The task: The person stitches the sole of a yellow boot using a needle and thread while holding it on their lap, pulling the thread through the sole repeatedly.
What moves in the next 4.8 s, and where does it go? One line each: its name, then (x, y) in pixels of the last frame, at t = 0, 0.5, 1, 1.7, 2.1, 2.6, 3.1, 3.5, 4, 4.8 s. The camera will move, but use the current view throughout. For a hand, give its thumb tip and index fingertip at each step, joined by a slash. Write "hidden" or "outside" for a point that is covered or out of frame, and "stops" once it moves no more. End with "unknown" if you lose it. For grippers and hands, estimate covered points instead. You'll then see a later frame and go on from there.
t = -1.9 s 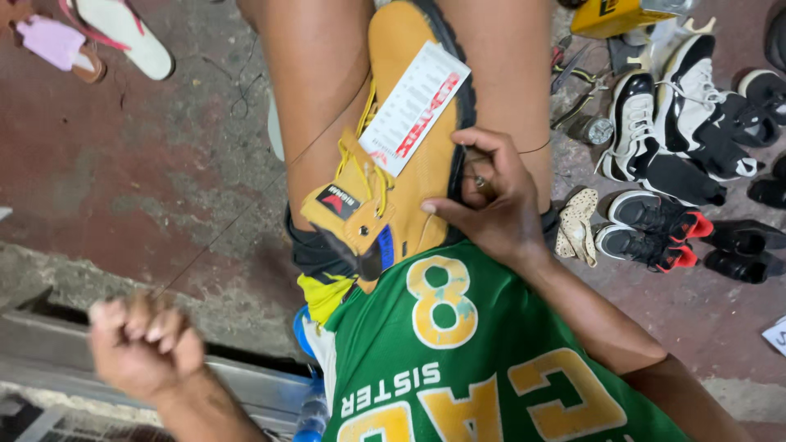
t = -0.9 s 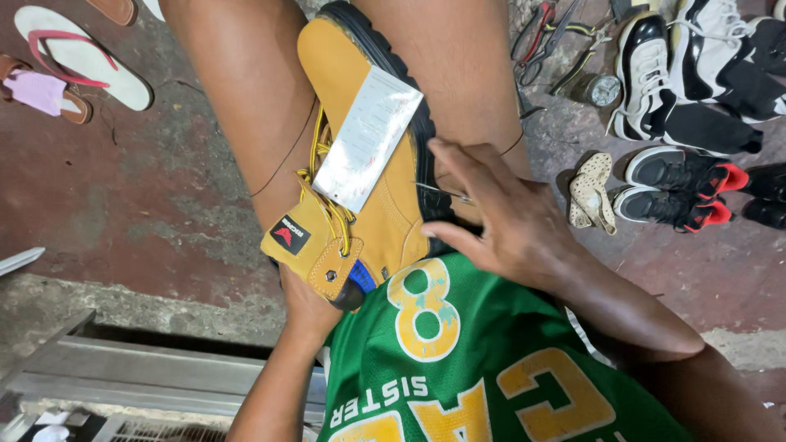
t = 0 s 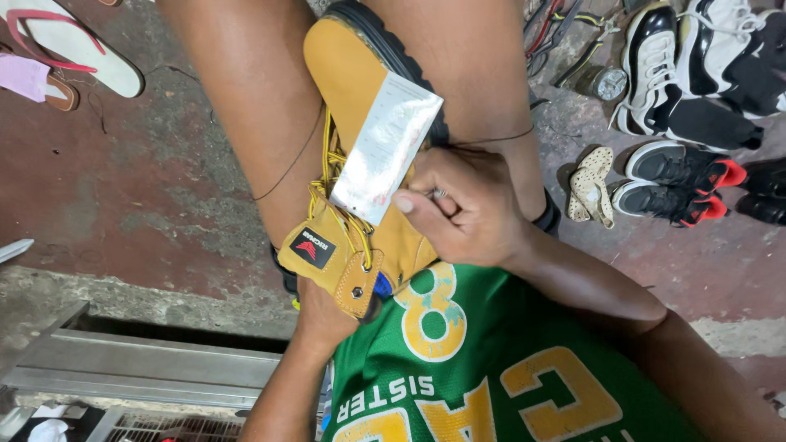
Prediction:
yellow work boot with paper tag: (368, 166) (371, 172) (362, 172) (358, 176) (363, 172) (364, 171) (370, 166) (377, 168) (412, 205) (401, 200)
brass-handled stitching awl: (438, 195) (444, 191) (540, 212) (476, 219) (461, 202) (457, 201) (453, 200) (484, 205) (525, 244) (525, 254)
black stitching thread: (290, 166) (292, 174) (505, 153) (509, 155) (509, 155) (509, 155) (291, 166) (302, 185) (368, 303) (371, 298)
left hand: (374, 283)/(370, 242) (372, 274)/(367, 249) (355, 283)/(350, 230) (347, 271)/(337, 228) (360, 294)/(351, 239) (367, 292)/(362, 248) (273, 306)/(292, 308) (349, 279)/(346, 257) (295, 335)/(307, 340) (379, 301)/(387, 270)
right hand: (405, 192)/(429, 199) (404, 179)/(429, 194) (513, 199)/(493, 176) (482, 225)/(461, 197) (484, 224)/(457, 189) (462, 210)/(452, 195) (452, 207)/(456, 197) (465, 208)/(474, 201) (501, 246)/(502, 237) (507, 259)/(503, 248)

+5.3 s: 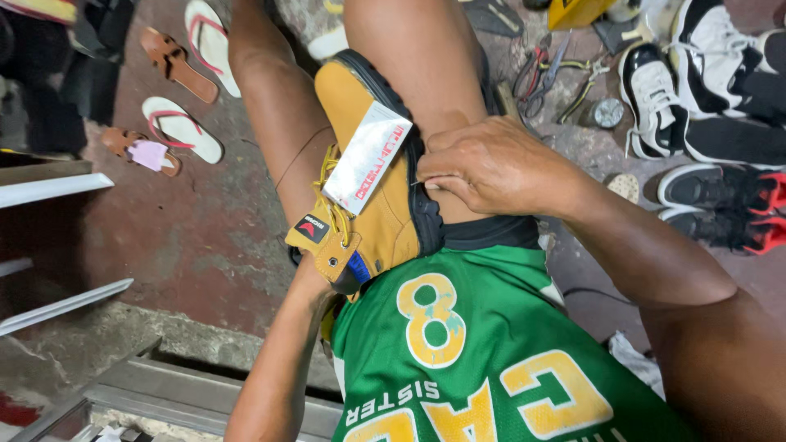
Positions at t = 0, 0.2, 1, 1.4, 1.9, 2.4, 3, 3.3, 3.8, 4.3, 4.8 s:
yellow work boot with paper tag: (371, 174) (363, 176) (356, 155) (360, 156) (365, 162) (326, 113) (343, 98) (337, 107) (335, 119) (331, 113) (355, 146)
brass-handled stitching awl: (440, 182) (435, 174) (418, 143) (410, 127) (466, 100) (467, 143) (463, 154) (434, 157) (419, 156) (404, 155) (437, 157)
black stitching thread: (298, 153) (296, 146) (291, 135) (390, 108) (420, 120) (415, 141) (402, 128) (397, 139) (480, 129) (428, 87) (446, 106)
left hand: (357, 238)/(354, 216) (348, 233)/(350, 213) (357, 232)/(343, 205) (360, 244)/(351, 214) (351, 248)/(349, 234) (378, 175)/(357, 149) (357, 153)/(350, 114) (423, 175)/(370, 93) (428, 185)/(349, 100) (403, 189)/(363, 125) (337, 253)/(337, 231)
right hand: (433, 187)/(429, 181) (418, 176)/(413, 167) (404, 152)/(394, 136) (380, 147)/(420, 123) (442, 130)/(494, 102) (436, 169)/(483, 138) (438, 170)/(444, 161) (412, 175)/(415, 161) (566, 91)/(560, 70) (408, 137)/(389, 112) (405, 191)/(405, 124)

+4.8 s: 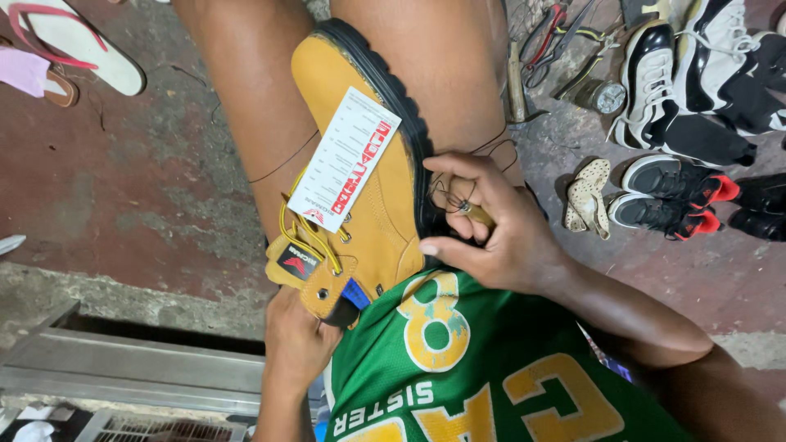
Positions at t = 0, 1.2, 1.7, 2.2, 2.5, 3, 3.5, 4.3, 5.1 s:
yellow work boot with paper tag: (362, 176) (352, 169) (356, 171) (353, 176) (358, 190) (351, 181) (356, 183) (356, 190) (353, 194)
brass-handled stitching awl: (473, 211) (492, 206) (488, 200) (420, 198) (410, 213) (438, 209) (463, 206) (433, 189) (432, 193)
black stitching thread: (489, 151) (464, 168) (500, 137) (473, 133) (479, 141) (504, 145) stops
left hand: (337, 294)/(335, 268) (344, 270)/(335, 244) (343, 267)/(313, 236) (357, 274)/(347, 239) (365, 289)/(348, 256) (352, 268)/(337, 214) (342, 258)/(327, 209) (351, 270)/(329, 218) (345, 282)/(319, 240)
right hand: (430, 246)/(434, 163) (461, 239)/(464, 133) (455, 207)/(467, 201) (389, 196)/(410, 206) (380, 199)/(405, 209) (544, 128)/(529, 126) (468, 214)/(443, 185) (445, 197)/(432, 186) (459, 210)/(436, 188)

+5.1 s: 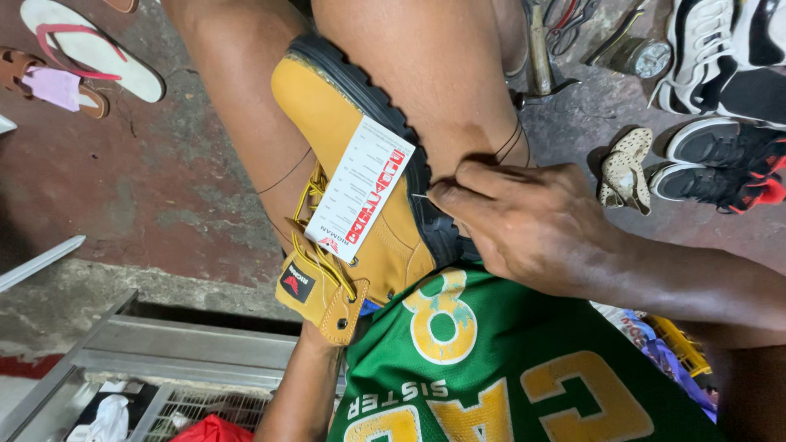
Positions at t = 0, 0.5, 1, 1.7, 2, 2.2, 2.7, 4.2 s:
yellow work boot with paper tag: (366, 190) (366, 186) (373, 209) (380, 205) (370, 222) (371, 223) (364, 230) (365, 191)
brass-handled stitching awl: (432, 199) (458, 214) (485, 230) (474, 218) (474, 234) (475, 238) hidden (473, 224)
black stitching thread: (508, 142) (508, 142) (286, 204) (482, 122) (513, 131) (506, 138) (500, 168) (279, 178)
left hand: (360, 280)/(333, 239) (369, 282)/(345, 233) (146, 300)/(122, 262) (378, 77)/(412, 78) (420, 148)/(441, 118) (409, 138)/(426, 123) (403, 208)/(417, 148) (230, 262)/(228, 264)
right hand: (463, 214)/(439, 191) (435, 212)/(428, 189) (444, 147)/(423, 132) (489, 229)/(457, 145) (470, 281)/(454, 173) (452, 276)/(460, 193) (431, 296)/(411, 223) (445, 214)/(455, 175)

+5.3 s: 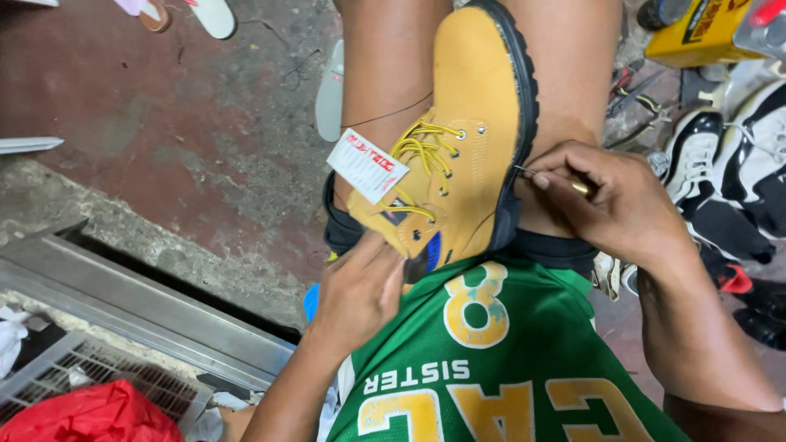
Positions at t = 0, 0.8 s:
left hand: (399, 260)/(404, 244) (350, 237)/(344, 228)

